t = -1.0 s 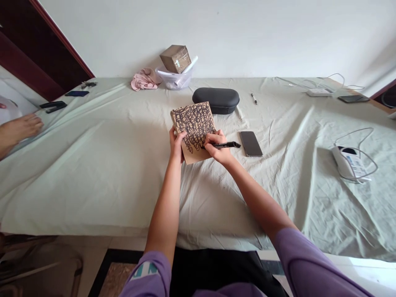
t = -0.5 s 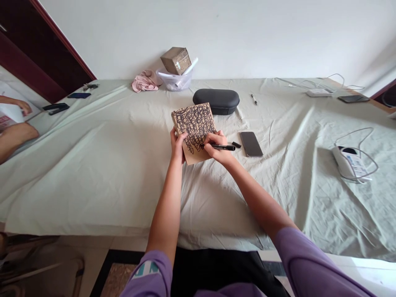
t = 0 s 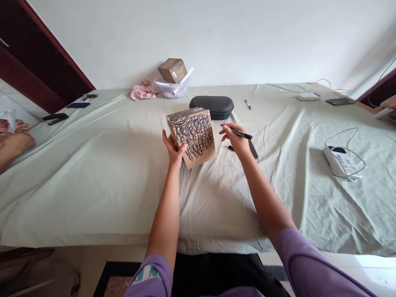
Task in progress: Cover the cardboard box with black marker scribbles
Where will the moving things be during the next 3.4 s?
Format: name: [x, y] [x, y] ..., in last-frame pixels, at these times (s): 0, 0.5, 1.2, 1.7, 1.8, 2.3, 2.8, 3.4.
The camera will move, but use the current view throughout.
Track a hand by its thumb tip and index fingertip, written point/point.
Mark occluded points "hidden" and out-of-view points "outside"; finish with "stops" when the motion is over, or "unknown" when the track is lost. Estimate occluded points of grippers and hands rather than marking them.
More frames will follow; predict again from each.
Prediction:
scribbled cardboard box: [192, 137] [208, 130] [210, 125] stops
black marker: [239, 133] [242, 129] [239, 137] [227, 145] [220, 148] [235, 132] [231, 134] [229, 135]
black marker cap: [231, 148] [231, 148] [232, 137] [209, 141] [205, 144] [200, 139] [203, 141] [206, 141]
left hand: [186, 145]/[164, 129] [202, 150]/[188, 132] [201, 148]/[185, 132] [197, 147]/[199, 144] [200, 147]/[201, 144] [198, 142]/[194, 142] [201, 143]/[197, 143] [203, 143]/[199, 143]
right hand: [221, 125]/[221, 126] [230, 132]/[229, 123] [234, 141]/[232, 135] [217, 143]/[210, 139] [211, 146]/[203, 145] [222, 131]/[221, 131] [219, 135]/[220, 135] [215, 135]/[218, 137]

